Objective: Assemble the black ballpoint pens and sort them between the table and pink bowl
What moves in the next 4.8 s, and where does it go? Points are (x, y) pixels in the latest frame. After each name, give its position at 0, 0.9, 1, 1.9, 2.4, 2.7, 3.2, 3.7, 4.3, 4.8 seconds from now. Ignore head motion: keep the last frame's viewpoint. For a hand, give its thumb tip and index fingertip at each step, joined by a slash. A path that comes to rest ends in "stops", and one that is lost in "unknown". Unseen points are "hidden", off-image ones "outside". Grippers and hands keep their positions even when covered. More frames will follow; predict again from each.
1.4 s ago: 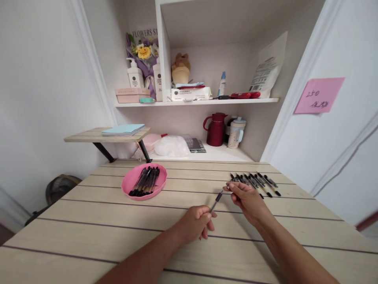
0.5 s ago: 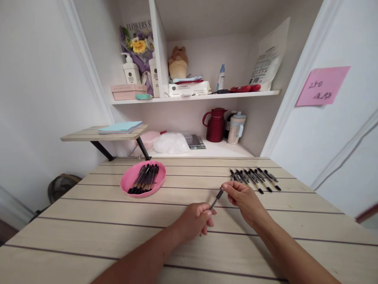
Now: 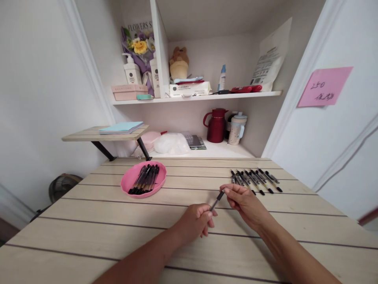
black ballpoint pen: (213, 207) (213, 206) (214, 206) (213, 207) (210, 205) (154, 169) hidden hidden hidden (151, 173)
clear and black pen cap: (233, 174) (233, 174) (233, 174) (233, 174) (233, 174) (233, 174) (233, 174) (211, 189) (208, 193) (206, 193)
small silver pen tip: (224, 190) (225, 190) (225, 191) (226, 190) (225, 189) (159, 155) hidden hidden hidden hidden
left hand: (212, 214)/(218, 219) (212, 215)/(217, 220) (212, 215)/(217, 219) (212, 215)/(218, 220) (209, 210)/(211, 217) (156, 176)/(156, 175) (153, 174)/(150, 174) (199, 202)/(201, 202) (200, 204)/(201, 203) (155, 177)/(153, 176)
right hand: (225, 189)/(223, 191) (224, 192)/(223, 192) (225, 192)/(223, 193) (225, 192)/(224, 193) (226, 192)/(220, 187) (224, 193)/(221, 194) (238, 183)/(239, 187) (217, 193)/(219, 195) (245, 188)/(246, 192) (209, 196)/(211, 197)

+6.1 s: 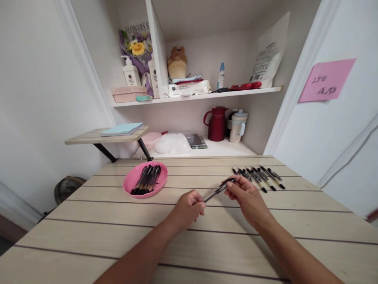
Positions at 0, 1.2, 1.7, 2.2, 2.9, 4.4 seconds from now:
clear and black pen cap: (228, 181) (222, 192) (218, 191) (216, 194) (219, 194) hidden
left hand: (204, 207)/(203, 206) (207, 212)/(211, 221) (209, 211)/(209, 209) (202, 212)/(205, 208) (208, 208)/(212, 212) (161, 176)/(161, 174)
right hand: (228, 182)/(229, 180) (221, 189)/(221, 191) (224, 190)/(219, 182) (220, 191)/(223, 195) (220, 193)/(218, 192) (244, 189)/(249, 192)

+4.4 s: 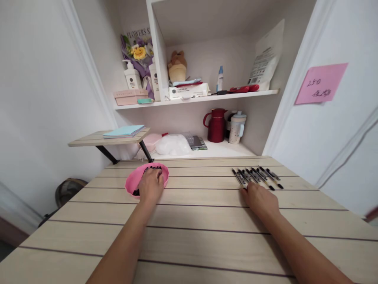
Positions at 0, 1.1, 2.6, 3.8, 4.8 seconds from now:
black ballpoint pen: (239, 179) (201, 191) (219, 198) stops
left hand: (162, 176)/(163, 175) (202, 190)/(205, 194) (219, 203)/(222, 207) stops
right hand: (244, 189)/(249, 192) (243, 180)/(241, 179) (226, 182)/(227, 178) (228, 187)/(225, 188) (228, 187)/(226, 188)

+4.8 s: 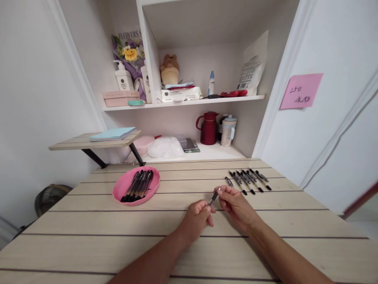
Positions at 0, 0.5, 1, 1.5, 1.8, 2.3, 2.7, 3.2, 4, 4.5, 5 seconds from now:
black ballpoint pen: (211, 203) (208, 201) (207, 200) (208, 200) (208, 201) (206, 201) (191, 181) (140, 178) hidden hidden hidden
clear and black pen cap: (229, 181) (222, 181) (216, 181) (223, 176) (214, 187) (211, 189) (193, 172) (141, 171) hidden hidden hidden
black ballpoint pen: (238, 183) (238, 183) (238, 183) (238, 183) (238, 183) (238, 183) (238, 183) (238, 183) (237, 178) (212, 190) (207, 191)
left hand: (210, 209)/(214, 213) (208, 205)/(211, 210) (208, 204)/(211, 210) (209, 205)/(212, 211) (209, 205)/(212, 211) (207, 206)/(210, 210) (187, 186)/(190, 186) (137, 182)/(139, 184) (233, 214)/(233, 215) (211, 193)/(215, 193) (206, 190)/(208, 194)
right hand: (218, 191)/(217, 192) (223, 179)/(222, 182) (220, 184)/(219, 183) (221, 179)/(223, 170) (214, 187)/(213, 179) (210, 191)/(208, 189) (214, 189)/(210, 192) (211, 192)/(209, 196) (233, 188)/(234, 191) (221, 201)/(223, 208) (240, 180)/(241, 176)

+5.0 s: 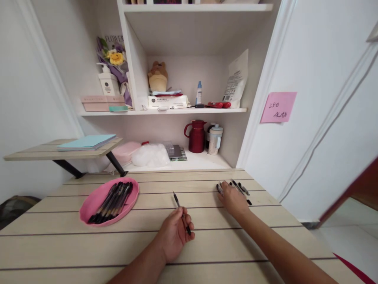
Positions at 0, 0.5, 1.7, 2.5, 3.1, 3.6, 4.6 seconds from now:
black ballpoint pen: (182, 213) (192, 215) (205, 219) stops
left hand: (184, 208)/(186, 213) (194, 214)/(199, 220) (205, 221)/(212, 222) stops
right hand: (222, 194)/(223, 189) (218, 200)/(217, 201) (216, 203)/(217, 207) (212, 205)/(212, 207) (214, 206)/(214, 205) stops

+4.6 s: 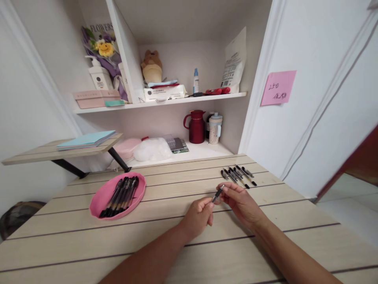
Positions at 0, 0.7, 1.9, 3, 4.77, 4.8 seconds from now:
black ballpoint pen: (213, 201) (204, 192) (209, 192) (204, 191) hidden hidden
clear and black pen cap: (224, 174) hidden (223, 171) (207, 182) hidden hidden
small silver pen tip: (223, 187) (208, 177) (215, 179) hidden hidden hidden
left hand: (213, 204)/(220, 204) (204, 193)/(210, 195) (209, 198)/(214, 198) (205, 196)/(209, 199) (210, 208)/(209, 209) (210, 207)/(209, 208)
right hand: (223, 189)/(220, 187) (221, 175)/(220, 173) (223, 172)/(221, 169) (210, 182)/(206, 183) unknown

